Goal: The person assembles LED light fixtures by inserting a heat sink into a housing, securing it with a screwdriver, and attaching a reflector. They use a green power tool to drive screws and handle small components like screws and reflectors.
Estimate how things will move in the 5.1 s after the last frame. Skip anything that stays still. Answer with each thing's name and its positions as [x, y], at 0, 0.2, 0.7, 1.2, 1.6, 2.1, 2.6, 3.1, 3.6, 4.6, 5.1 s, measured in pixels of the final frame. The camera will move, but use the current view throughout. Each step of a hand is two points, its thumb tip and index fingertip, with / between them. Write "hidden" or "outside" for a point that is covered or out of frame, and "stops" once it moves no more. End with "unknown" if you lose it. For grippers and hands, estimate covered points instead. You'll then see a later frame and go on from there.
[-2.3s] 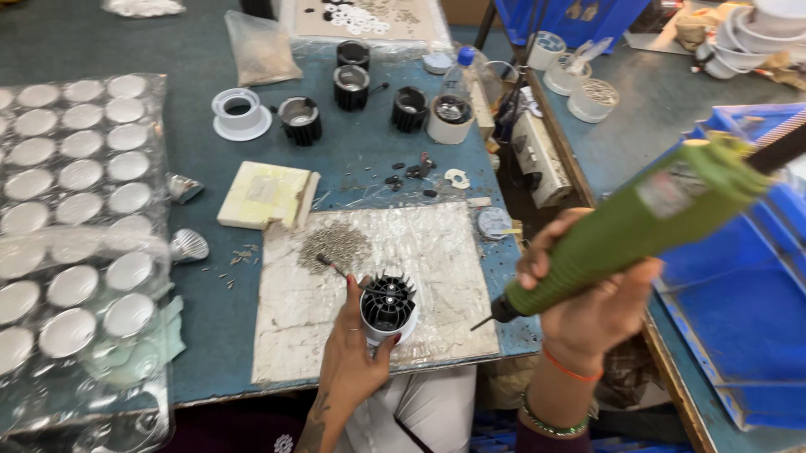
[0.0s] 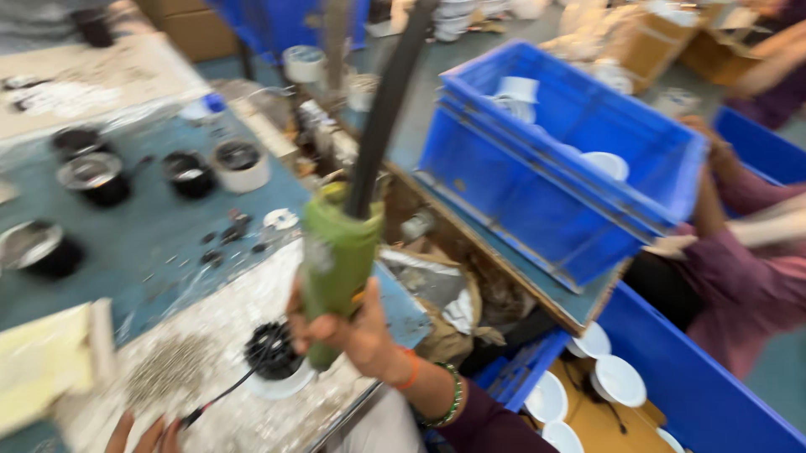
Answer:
green electric screwdriver: [338, 271] [371, 266] [424, 236] [421, 237] [421, 237] [426, 236] [417, 260] [411, 267] [401, 268] [426, 280] [418, 274]
white light fixture with black finned heat sink: [276, 357] [276, 357] [276, 357] [276, 357] [280, 359] [280, 376] [274, 374] stops
right hand: [318, 327]/[297, 291] [349, 322]/[317, 285] [406, 306]/[357, 276] [401, 297]/[359, 268] [396, 292]/[362, 267] [397, 294]/[366, 271] [442, 312]/[362, 296] [435, 320]/[338, 316] [434, 306]/[329, 327] [448, 343]/[346, 306] [433, 339]/[342, 295]

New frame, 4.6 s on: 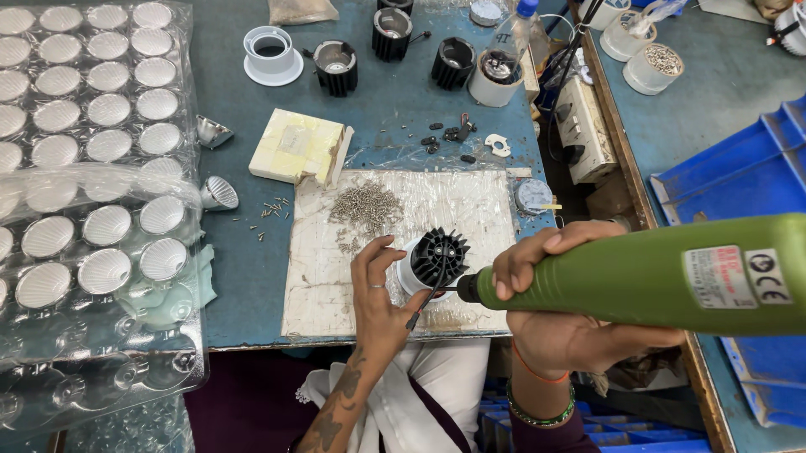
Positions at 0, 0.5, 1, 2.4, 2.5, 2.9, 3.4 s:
green electric screwdriver: [649, 277] [642, 266] [639, 289] [680, 191] [727, 193] [712, 167] [679, 60]
white light fixture with black finned heat sink: [435, 263] [432, 263] [432, 263] [439, 261] [427, 267] [431, 278] [482, 315]
left hand: [431, 291]/[401, 253] [437, 288]/[402, 251] [439, 290]/[410, 247] [453, 292]/[435, 241] [449, 292]/[420, 240] [380, 256]/[421, 249] [451, 295]/[466, 280]
right hand: [682, 351]/[561, 248] [666, 335]/[562, 237] [633, 356]/[542, 243] [747, 274]/[600, 218] outside/[673, 211] [683, 252]/[747, 210] [489, 375]/[518, 316]

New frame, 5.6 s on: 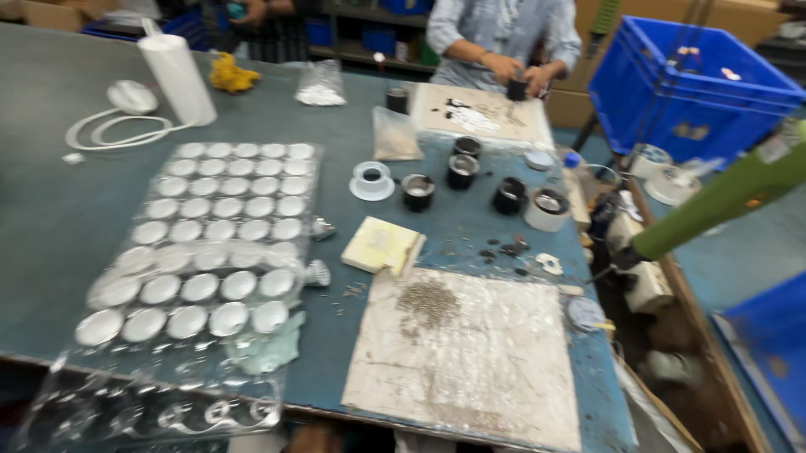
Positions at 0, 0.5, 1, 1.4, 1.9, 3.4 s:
black heat sink with LED: [417, 191] [417, 191] [417, 191] [417, 191] [414, 188] [444, 378]
left hand: [343, 416]/[322, 401] [219, 430]/[201, 411] outside [386, 275]/[381, 249] [431, 200]/[400, 153] [453, 408]/[436, 338]

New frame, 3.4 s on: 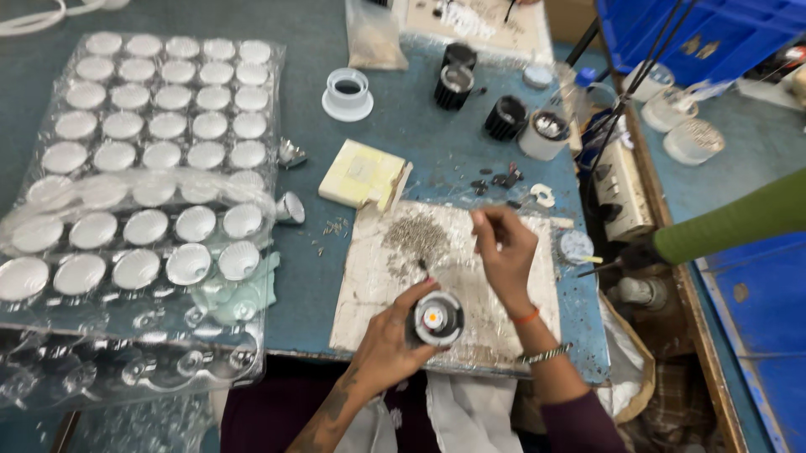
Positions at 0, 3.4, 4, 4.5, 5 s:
black heat sink with LED: [436, 320] hidden [446, 320] [454, 324] [456, 321]
silver ribbed reflector cup: [290, 209] hidden [479, 312] [456, 320] [459, 316]
left hand: [447, 349]/[431, 282] [498, 325]/[512, 279] [467, 347]/[439, 263] [463, 348]/[445, 268] [463, 347]/[444, 268]

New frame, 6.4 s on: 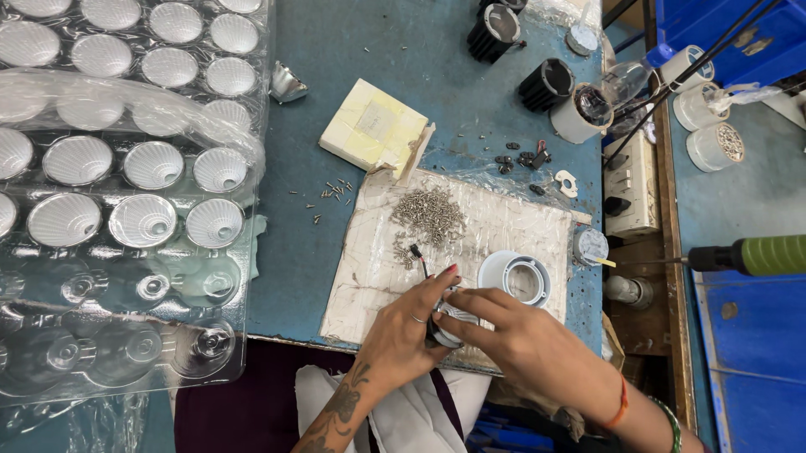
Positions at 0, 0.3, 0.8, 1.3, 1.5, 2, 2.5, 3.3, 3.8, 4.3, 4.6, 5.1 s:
right hand: [487, 350]/[443, 313] [473, 343]/[441, 302] [475, 348]/[442, 313] [485, 347]/[445, 318] [486, 344]/[444, 314] [479, 343]/[443, 311] [476, 343]/[444, 311] [487, 334]/[444, 319] [486, 337]/[443, 318] [494, 339]/[461, 303] [491, 341]/[449, 320] [485, 346]/[444, 324]

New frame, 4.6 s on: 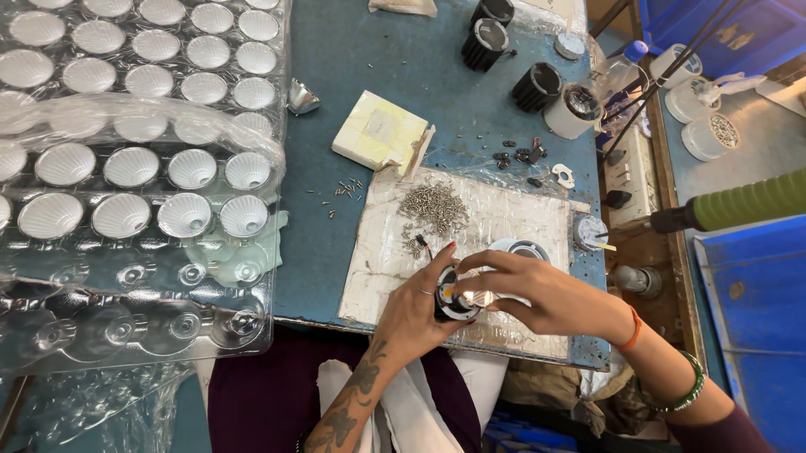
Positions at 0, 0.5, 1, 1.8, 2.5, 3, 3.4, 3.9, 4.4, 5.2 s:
right hand: [493, 311]/[453, 291] [488, 315]/[448, 296] [489, 318]/[443, 291] [489, 316]/[451, 286] [484, 319]/[449, 291] [475, 317]/[450, 285] [485, 311]/[454, 287] [487, 322]/[455, 284] [489, 320]/[452, 288] [494, 319]/[449, 292]

